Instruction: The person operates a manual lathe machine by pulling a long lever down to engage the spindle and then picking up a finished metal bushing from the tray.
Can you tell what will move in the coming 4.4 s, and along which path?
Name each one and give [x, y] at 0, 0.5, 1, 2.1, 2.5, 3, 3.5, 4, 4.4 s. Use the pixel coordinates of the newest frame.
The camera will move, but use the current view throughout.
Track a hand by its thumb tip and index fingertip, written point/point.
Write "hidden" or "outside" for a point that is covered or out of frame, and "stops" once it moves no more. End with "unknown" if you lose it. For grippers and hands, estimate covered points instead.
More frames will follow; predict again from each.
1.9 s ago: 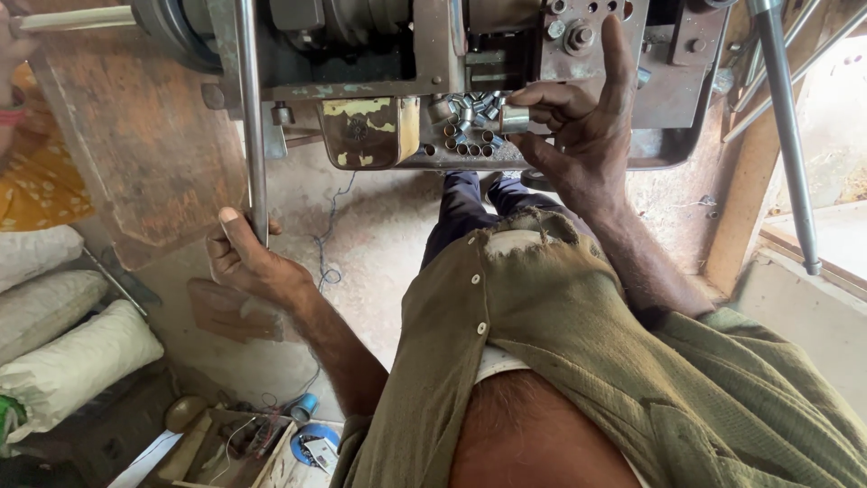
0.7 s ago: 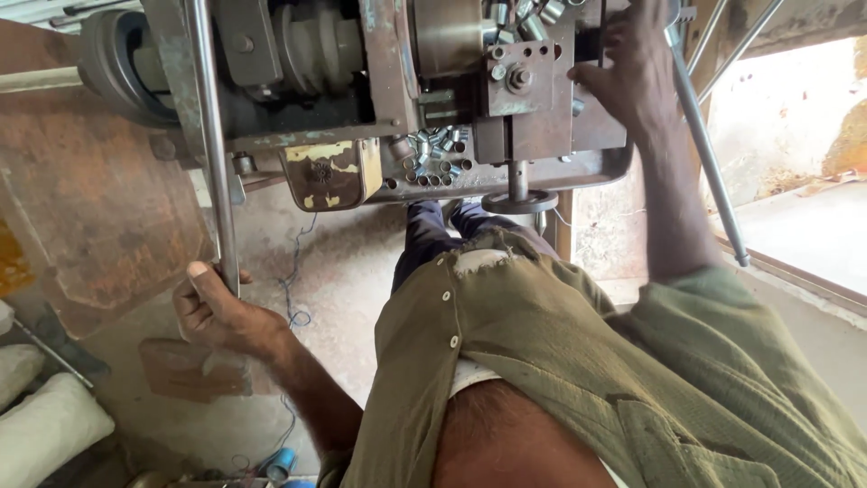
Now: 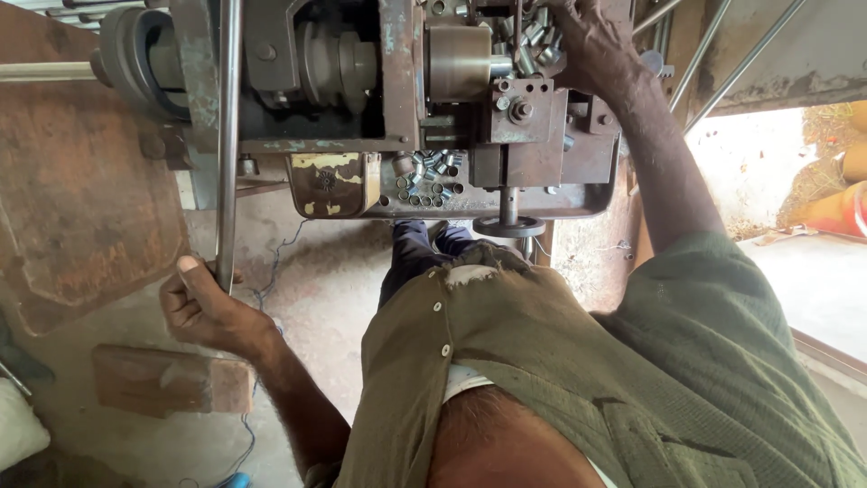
long steel lever: [229, 136] [230, 132] [230, 130] [237, 130] [227, 129] [231, 127] [229, 140] [233, 121] [234, 107]
left hand: [181, 263]/[207, 273] [183, 261]/[210, 272] [183, 260]/[208, 270] [190, 259]/[211, 269] [194, 266]/[218, 277] [196, 264]/[226, 279] [187, 264]/[214, 275] [213, 261]/[220, 260] [234, 261]/[232, 230]
right hand: [551, 85]/outside [538, 51]/[537, 12] [528, 45]/[522, 22] [599, 46]/[603, 26] [604, 131]/[610, 112] [585, 117]/[604, 99] [563, 164]/[573, 168] [438, 164]/[429, 134] [432, 137]/[441, 120]

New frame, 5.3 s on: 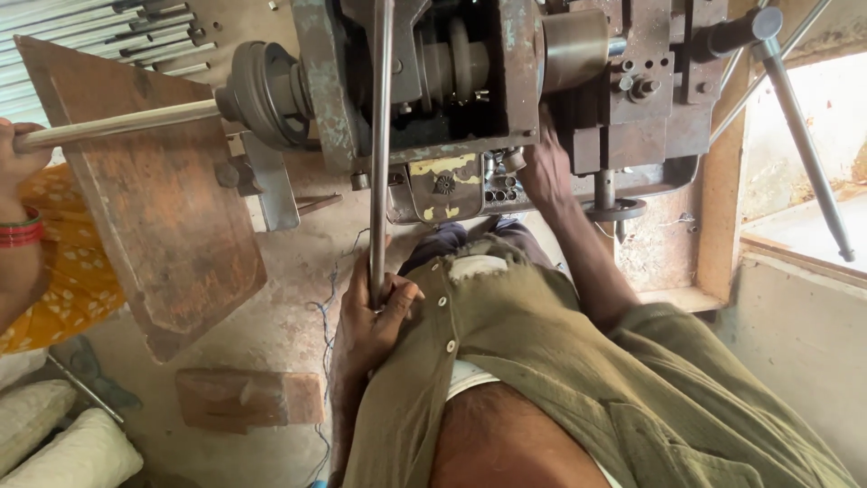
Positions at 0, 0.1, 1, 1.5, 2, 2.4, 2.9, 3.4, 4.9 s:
long steel lever: [381, 142] [386, 145] [402, 151] [394, 155] [331, 155] [318, 149] [309, 142] [303, 141] [297, 157]
left hand: [411, 285]/[386, 236] [419, 287]/[393, 238] [394, 304]/[418, 255] [383, 301]/[376, 287] [268, 338]/[271, 316] [239, 333]/[254, 314] [218, 322]/[241, 306] [216, 320]/[230, 305] [209, 327]/[217, 314]
right hand: [526, 149]/[526, 121] [528, 189]/[524, 172] [613, 236]/[640, 213] [571, 224]/[568, 214] [579, 221]/[575, 211] [572, 215]/[582, 220] [597, 242]/[586, 251] [603, 239]/[591, 245] [676, 201]/[645, 238]

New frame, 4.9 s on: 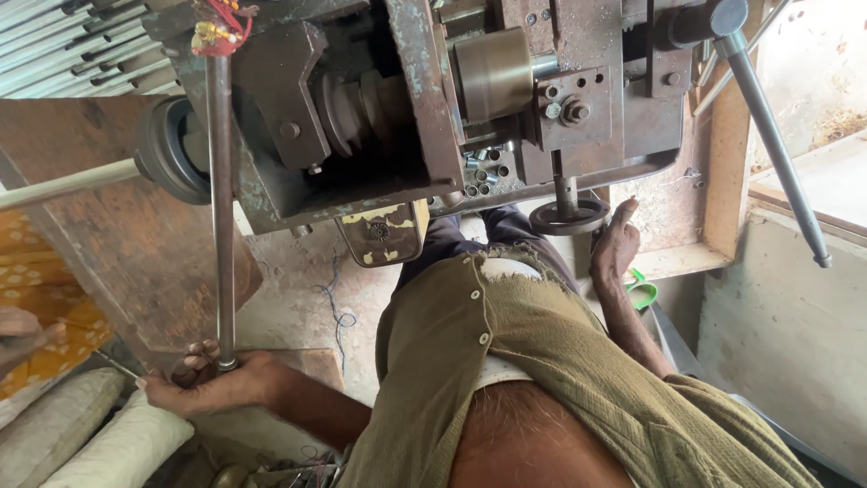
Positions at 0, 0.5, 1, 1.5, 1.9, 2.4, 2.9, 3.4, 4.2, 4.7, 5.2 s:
long steel lever: [222, 197] [221, 197] [228, 194] [233, 198] [248, 193] [222, 191] [226, 194] [226, 197] [210, 204] [227, 191] [231, 193]
left hand: [146, 384]/[160, 363] [146, 383]/[167, 364] [153, 381]/[174, 360] [162, 392]/[170, 367] [213, 366]/[195, 361] [172, 383]/[152, 361] [150, 386]/[160, 357] [150, 386]/[166, 362] [166, 403]/[150, 375] [177, 367]/[152, 367] [177, 384]/[157, 366]
right hand: [637, 203]/[606, 238] [640, 200]/[605, 235] [580, 221]/[563, 240] [563, 242]/[550, 243] [567, 212]/[567, 210] [573, 217]/[567, 220] [632, 203]/[600, 236] [636, 194]/[606, 233] [555, 237]/[546, 243] [555, 233]/[558, 230] [567, 228]/[557, 229]

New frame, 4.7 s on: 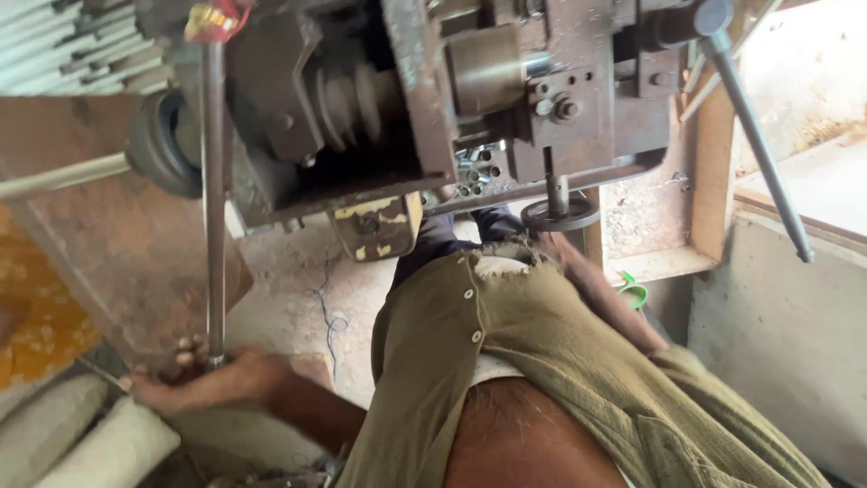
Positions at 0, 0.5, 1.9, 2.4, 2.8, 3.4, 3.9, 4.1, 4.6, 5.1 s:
left hand: [163, 368]/[137, 370] [163, 386]/[142, 369] [187, 381]/[145, 380] [159, 380]/[151, 370] [147, 398]/[147, 367] [148, 390]/[144, 360] [189, 376]/[141, 374] [170, 386]/[137, 369] [216, 347]/[169, 390] [133, 388]/[152, 369]
right hand: [541, 232]/[544, 230] [552, 227]/[543, 229] [569, 235]/[557, 240] [528, 219]/[531, 230] [537, 221]/[535, 219] [623, 199]/[591, 236] [555, 222]/[547, 227] [531, 217]/[531, 222] [537, 215]/[533, 217] [558, 216]/[554, 213]

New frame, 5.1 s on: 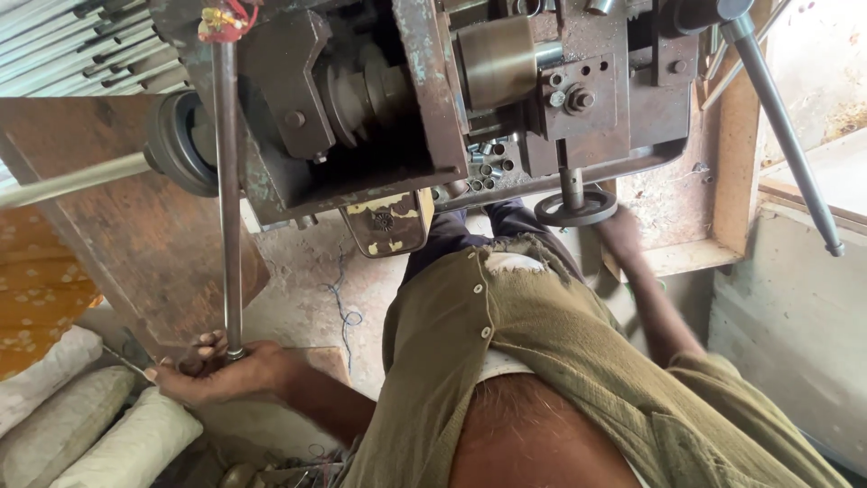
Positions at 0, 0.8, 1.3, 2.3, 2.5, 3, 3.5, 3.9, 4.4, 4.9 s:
long steel lever: [229, 188] [235, 188] [237, 188] [256, 192] [253, 189] [252, 192] [232, 192] stops
left hand: [157, 372]/[175, 354] [188, 377]/[169, 352] [179, 379]/[175, 350] [251, 336]/[204, 370] [250, 333]/[202, 364] [231, 356]/[206, 360] [153, 379]/[171, 359] [148, 379]/[170, 362] [146, 376]/[172, 360] [153, 377]/[170, 360]
right hand: [576, 212]/[572, 209] [642, 197]/[610, 234] [566, 217]/[559, 232] [532, 218]/[532, 212] [552, 209]/[558, 209] [576, 231]/[569, 240] [592, 215]/[580, 218] [594, 233]/[584, 230] [558, 234]/[552, 246] [633, 208]/[599, 239]

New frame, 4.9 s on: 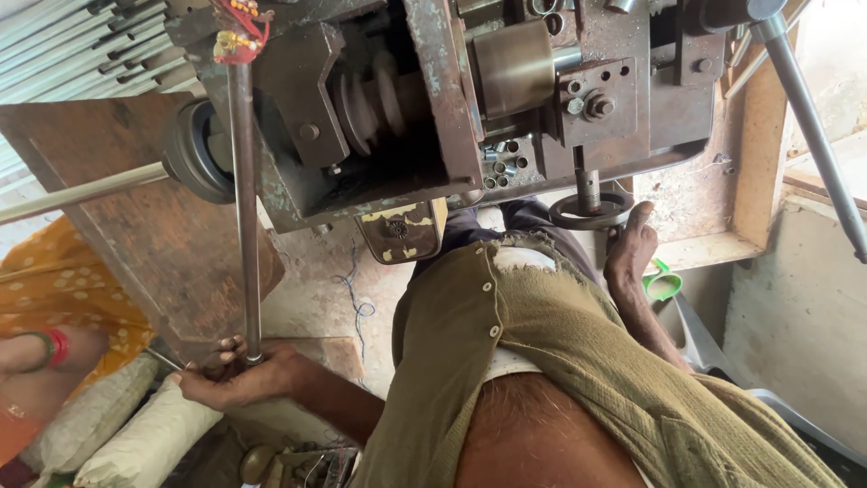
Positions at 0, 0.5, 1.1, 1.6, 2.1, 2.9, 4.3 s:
left hand: [177, 379]/[193, 362] [174, 381]/[188, 360] [173, 382]/[189, 360] [182, 380]/[195, 358] [250, 341]/[206, 381] [185, 379]/[196, 358] [228, 352]/[198, 366]
right hand: [654, 206]/[617, 237] [659, 199]/[626, 236] [658, 191]/[625, 228] [605, 226]/[594, 232] [572, 208]/[570, 214] [645, 201]/[612, 220] [568, 223]/[549, 225]

